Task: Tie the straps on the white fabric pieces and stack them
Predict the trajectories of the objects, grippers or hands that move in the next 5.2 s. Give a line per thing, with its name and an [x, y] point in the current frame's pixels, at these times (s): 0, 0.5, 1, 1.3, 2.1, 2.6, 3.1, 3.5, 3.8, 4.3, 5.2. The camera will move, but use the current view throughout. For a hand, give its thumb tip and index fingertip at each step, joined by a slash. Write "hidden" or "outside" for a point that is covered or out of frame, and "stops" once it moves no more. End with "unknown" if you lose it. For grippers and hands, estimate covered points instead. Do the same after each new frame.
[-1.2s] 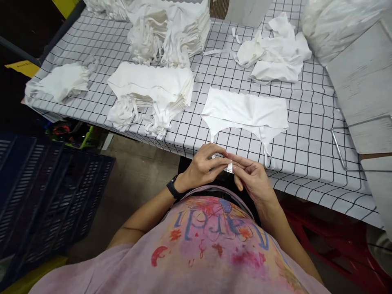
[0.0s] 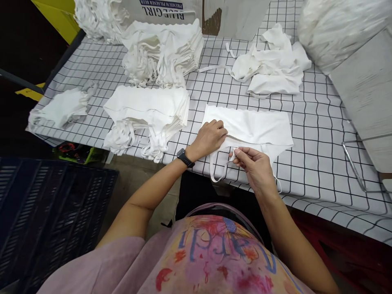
left hand: [226, 134]/[225, 136] [232, 135]/[231, 137] [232, 136]/[230, 139] [230, 136]/[229, 139] [230, 137]/[227, 144] [229, 137]/[226, 145] stops
right hand: [233, 150]/[233, 152] [235, 135]/[235, 140] [235, 136]/[236, 142] [235, 136]/[237, 142] [234, 139]/[237, 145] [233, 141]/[235, 146] [233, 141]/[237, 146] [231, 142]/[235, 149] [231, 138]/[235, 148] [231, 139]/[237, 147] [229, 143]/[235, 152]

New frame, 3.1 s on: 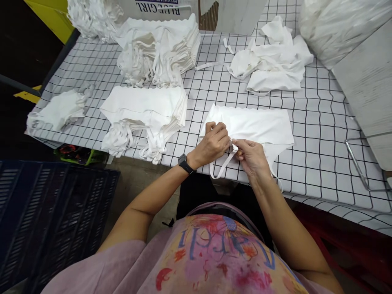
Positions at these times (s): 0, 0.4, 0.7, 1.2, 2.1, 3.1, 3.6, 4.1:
white strapped fabric top: [250, 127] [252, 124] [246, 129] [242, 127] [245, 130] stops
left hand: [229, 137]/[225, 146] [229, 138]/[224, 147] [227, 137]/[224, 146] [223, 138]/[226, 145] [226, 139]/[226, 147] [211, 114]/[217, 114] [205, 117]/[212, 114] [204, 118]/[208, 115]
right hand: [232, 141]/[236, 146] [230, 142]/[235, 149] [230, 138]/[234, 148] [230, 139]/[237, 147] [228, 143]/[234, 152] [282, 112]/[283, 114] [292, 109]/[285, 108] [281, 116]/[283, 116]

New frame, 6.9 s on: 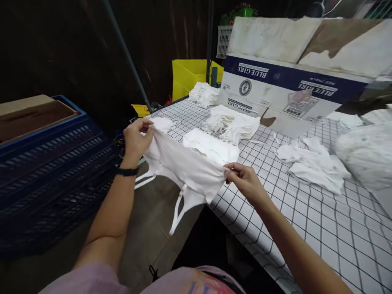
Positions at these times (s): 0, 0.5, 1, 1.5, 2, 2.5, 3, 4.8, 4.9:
white strapped fabric top: [185, 167] [210, 149] [214, 149] [213, 148] [204, 143] stops
white strapped fabric top: [315, 177] [315, 177] [315, 177] [315, 177] [315, 177] [316, 172] [332, 188] [273, 191] [273, 192]
left hand: [154, 130]/[156, 125] [189, 127]/[193, 124] [192, 129]/[196, 127] [194, 130]/[196, 128] [249, 163]/[250, 166] [301, 176]/[305, 177] [323, 172]/[323, 173] [258, 206]/[259, 211] [258, 208]/[259, 213]
right hand: [225, 172]/[223, 172] [235, 149]/[234, 149] [239, 148]/[238, 151] [240, 149]/[240, 149] [254, 169]/[253, 166] [324, 183]/[322, 182] [372, 194]/[359, 196] unknown

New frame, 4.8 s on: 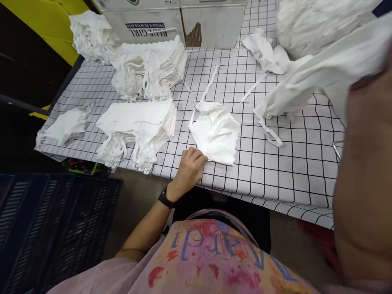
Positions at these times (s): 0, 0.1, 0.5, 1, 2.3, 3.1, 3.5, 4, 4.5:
white strapped fabric top: [216, 135] [215, 137] [217, 145] [227, 158] [321, 261] [328, 183] hidden hidden hidden
left hand: [204, 159]/[208, 162] [204, 161]/[208, 164] [218, 174]/[220, 177] [221, 162]/[217, 153] unknown

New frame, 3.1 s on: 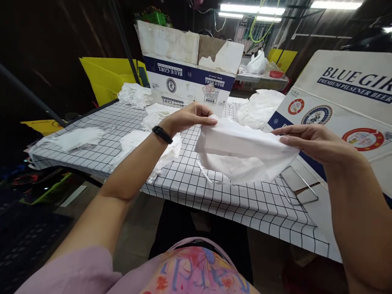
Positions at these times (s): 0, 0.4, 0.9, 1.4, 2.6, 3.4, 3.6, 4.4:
white strapped fabric top: [245, 151] [242, 144] [232, 140] [256, 106] [215, 179] [206, 170] stops
left hand: [219, 123]/[210, 127] [220, 115]/[211, 115] [204, 102]/[198, 101] [207, 68]/[201, 65] [185, 155]/[188, 153] [221, 184]/[230, 184] [228, 192]/[233, 192] [231, 196]/[233, 191]
right hand: [279, 139]/[273, 135] [278, 135]/[275, 139] [281, 152]/[283, 156] [317, 112]/[320, 114] [247, 168]/[246, 163] [227, 211]/[227, 211] [224, 207]/[223, 207] [260, 268]/[255, 254]

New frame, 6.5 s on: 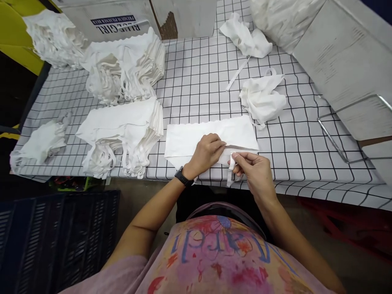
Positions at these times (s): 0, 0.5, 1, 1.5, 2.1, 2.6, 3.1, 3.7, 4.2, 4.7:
white strapped fabric top: [211, 139] [211, 138] [212, 138] [213, 142] [214, 145] [207, 152] [204, 157] [209, 151] [208, 152] [206, 157]
left hand: [225, 145]/[226, 147] [227, 146]/[227, 149] [229, 147]/[226, 154] [221, 157]/[224, 153] [182, 185]/[186, 188] [190, 189]/[198, 192] [190, 211]/[189, 195] [182, 241]/[189, 245] [179, 188]/[184, 186] [183, 182]/[185, 182]
right hand: [231, 153]/[230, 158] [231, 146]/[232, 154] [229, 147]/[230, 155] [239, 155]/[242, 156] [191, 189]/[191, 182] [192, 201]/[195, 206] [191, 213]/[193, 216] [189, 198]/[189, 188] [180, 191]/[183, 191] [192, 222]/[195, 227]

